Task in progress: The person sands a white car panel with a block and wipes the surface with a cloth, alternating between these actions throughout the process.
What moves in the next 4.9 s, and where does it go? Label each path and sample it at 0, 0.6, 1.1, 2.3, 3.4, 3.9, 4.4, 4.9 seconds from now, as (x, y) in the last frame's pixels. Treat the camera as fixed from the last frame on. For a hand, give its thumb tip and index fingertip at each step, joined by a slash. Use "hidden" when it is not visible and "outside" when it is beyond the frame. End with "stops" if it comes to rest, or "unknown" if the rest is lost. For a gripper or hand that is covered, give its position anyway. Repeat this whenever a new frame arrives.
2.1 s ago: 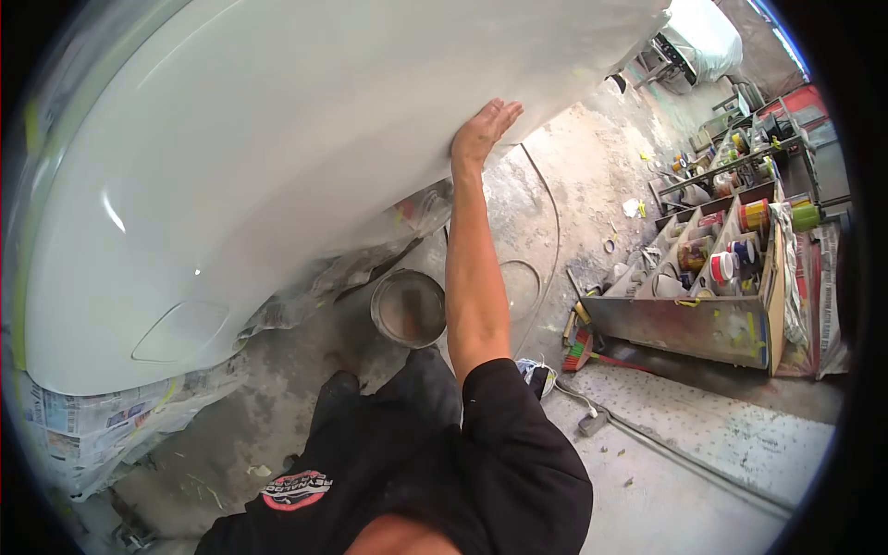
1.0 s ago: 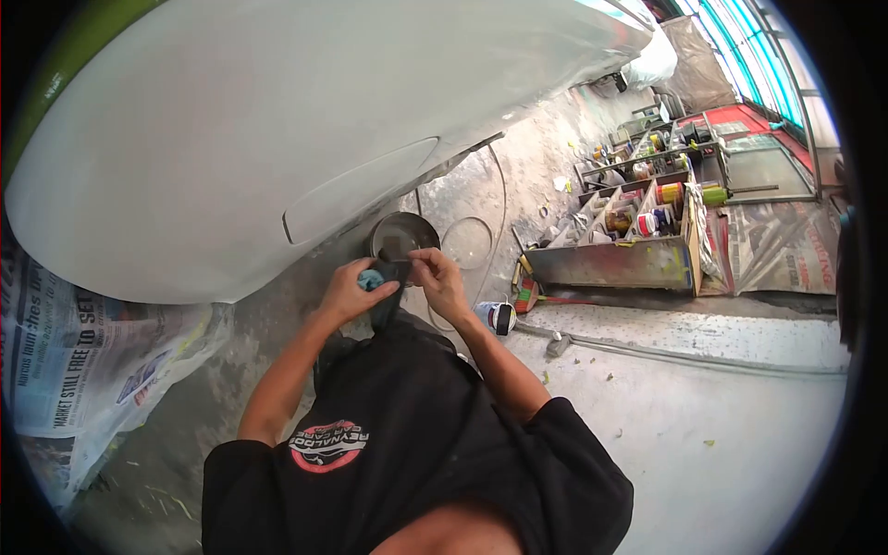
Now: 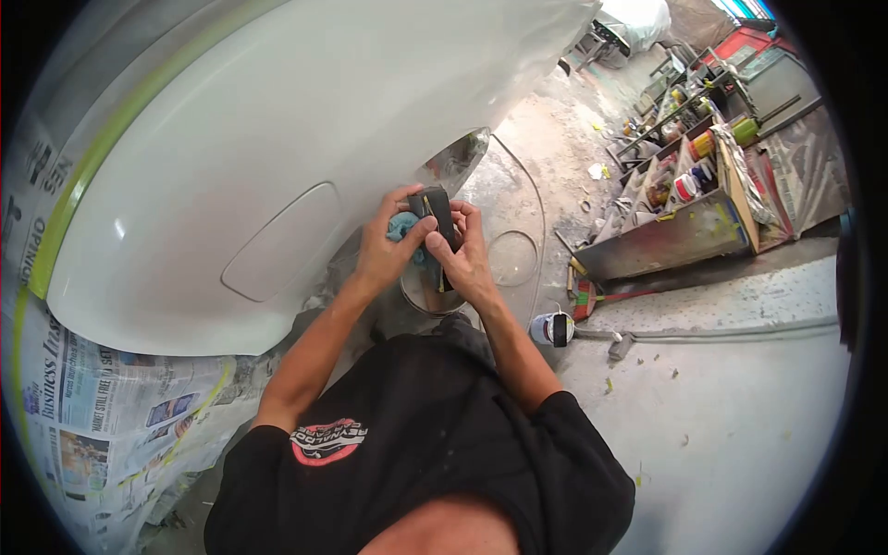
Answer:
black sanding block: (436, 229) (523, 138) (508, 95) (527, 99) (506, 110) (521, 107) (522, 102) (528, 94)
blue cloth: (404, 232) (517, 13) outside outside outside outside stops
left hand: (434, 223)/(419, 184) (526, 28)/(534, 10) outside outside outside outside stops
right hand: (432, 232)/(450, 201) (519, 136)/(536, 131) (496, 92)/(527, 91) (522, 94)/(533, 101) (503, 107)/(524, 110) (513, 103)/(529, 108) (521, 97)/(530, 105) (522, 89)/(536, 95)

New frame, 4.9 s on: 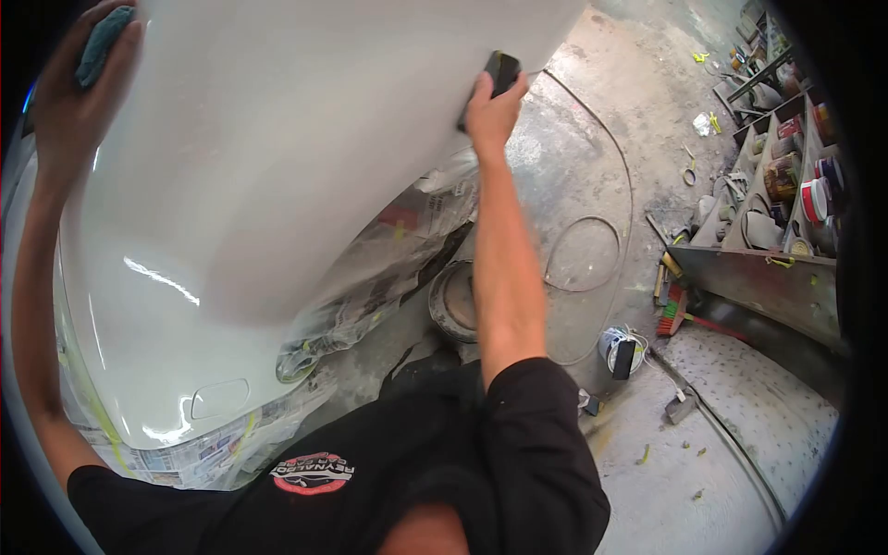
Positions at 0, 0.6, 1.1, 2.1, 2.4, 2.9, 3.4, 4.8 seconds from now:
black sanding block: (495, 80) (396, 116) (314, 148) (439, 96) (419, 108) (420, 145) (431, 142) (461, 128)
blue cloth: (103, 44) (103, 48) (88, 79) (103, 44) (103, 45) (101, 44) (102, 48) (94, 48)
left hand: (122, 27)/outside (123, 25)/outside (121, 30)/(117, 28) (131, 24)/outside stops
right hand: (475, 78)/(519, 73) (392, 117)/(454, 83) (318, 153)/(366, 97) (419, 107)/(476, 80) (409, 115)/(473, 89) (410, 141)/(470, 119) (416, 145)/(472, 125) (438, 134)/(488, 122)

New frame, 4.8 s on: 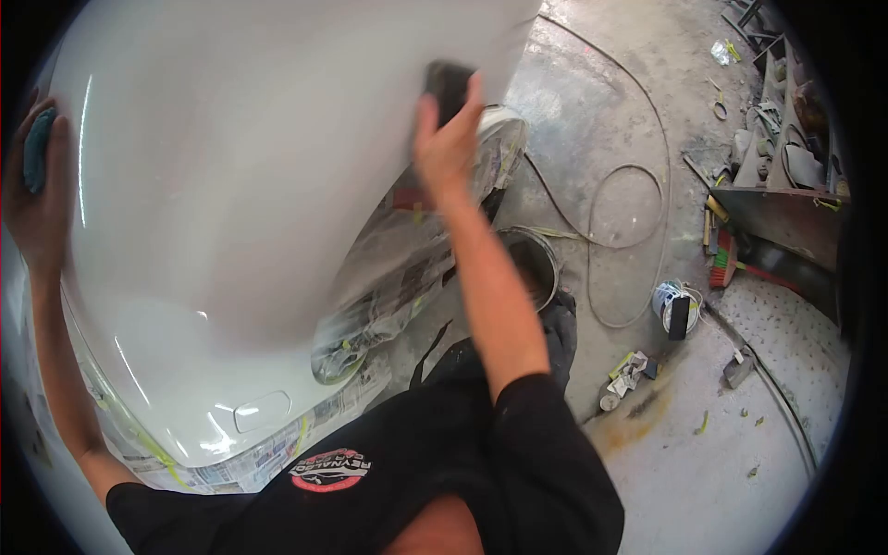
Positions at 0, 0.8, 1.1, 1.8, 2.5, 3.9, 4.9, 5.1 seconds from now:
black sanding block: (447, 93) (383, 138) (469, 39) (376, 56) (443, 33) (451, 88) (401, 125) (493, 51)
blue cloth: (37, 150) (38, 149) (36, 150) (37, 149) (37, 149) (38, 192) stops
right hand: (421, 105)/(476, 79) (379, 141)/(435, 96) (442, 47)/(492, 29) (365, 82)/(417, 30) (414, 48)/(473, 19) (431, 96)/(486, 73) (395, 122)/(454, 85) (472, 51)/(514, 45)

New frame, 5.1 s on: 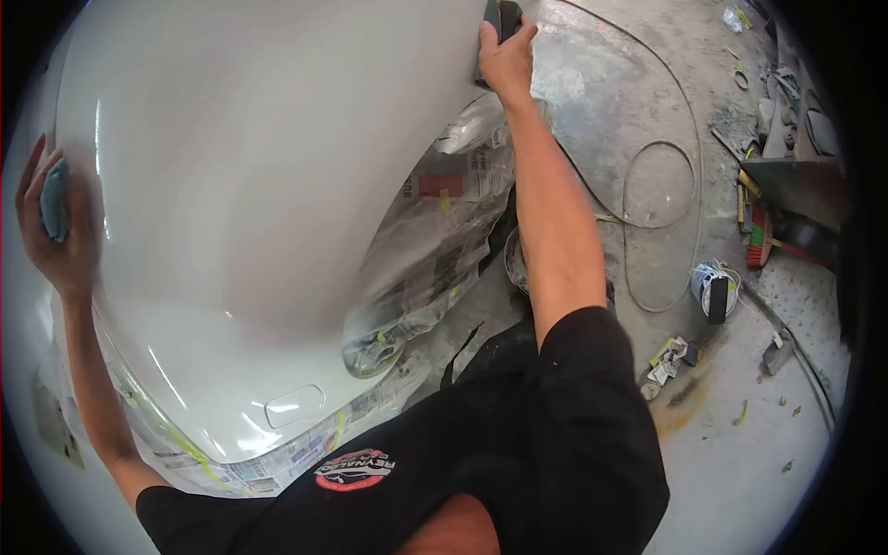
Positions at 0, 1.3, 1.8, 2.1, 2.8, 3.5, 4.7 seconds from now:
black sanding block: (499, 28) (360, 66) (398, 6) (301, 136) (479, 34) (455, 63) hidden
left hand: (68, 174)/(59, 148) (69, 174)/(57, 149) (68, 172)/(56, 144) (69, 175)/(56, 149) (68, 173)/(60, 148) (67, 175)/(58, 147) (506, 459)/(497, 444)
right hand: (478, 30)/(520, 20) (350, 97)/(378, 36) (366, 32)/outside (305, 158)/(327, 86) (458, 42)/(507, 23) (432, 77)/(483, 42) (685, 384)/(698, 369)

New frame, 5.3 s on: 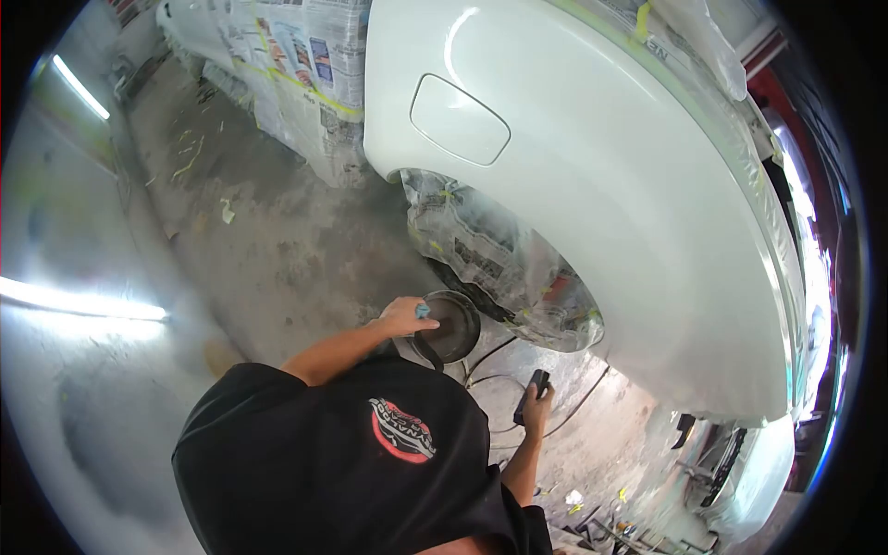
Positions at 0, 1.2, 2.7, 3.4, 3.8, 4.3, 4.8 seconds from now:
black sanding block: (531, 395) hidden (654, 335) (663, 327) (675, 340) (666, 312) (649, 258)
blue cloth: (422, 311) (396, 309) (722, 224) (728, 226) stops
left hand: (433, 326)/(420, 309) (413, 319)/(395, 306) (717, 214)/(736, 245) (722, 242)/(748, 250) (720, 245)/(745, 252) (726, 233)/(750, 254) (725, 232)/(748, 251)
right hand: (532, 386)/(547, 385) (480, 372)/(489, 371) (646, 318)/(663, 350) (656, 309)/(666, 339) (670, 322)/(677, 351) (662, 301)/(676, 333) (638, 261)/(668, 290)

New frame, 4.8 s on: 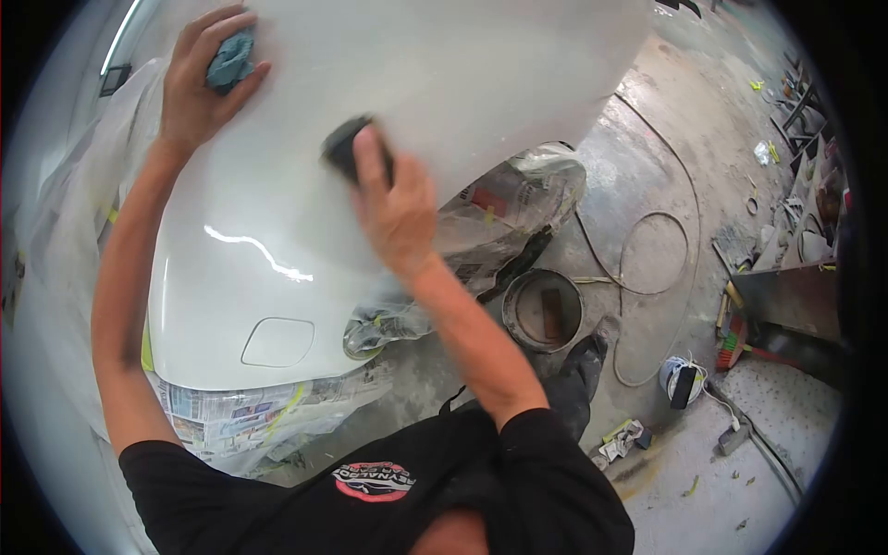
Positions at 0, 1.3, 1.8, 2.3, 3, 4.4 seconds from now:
black sanding block: (357, 153) (517, 68) (480, 117) (492, 135) (581, 81) (556, 55)
right hand: (376, 157)/(395, 108) (504, 78)/(553, 56) (487, 118)/(535, 91) (495, 131)/(543, 109) (562, 77)/(597, 74) (534, 62)/(574, 52)

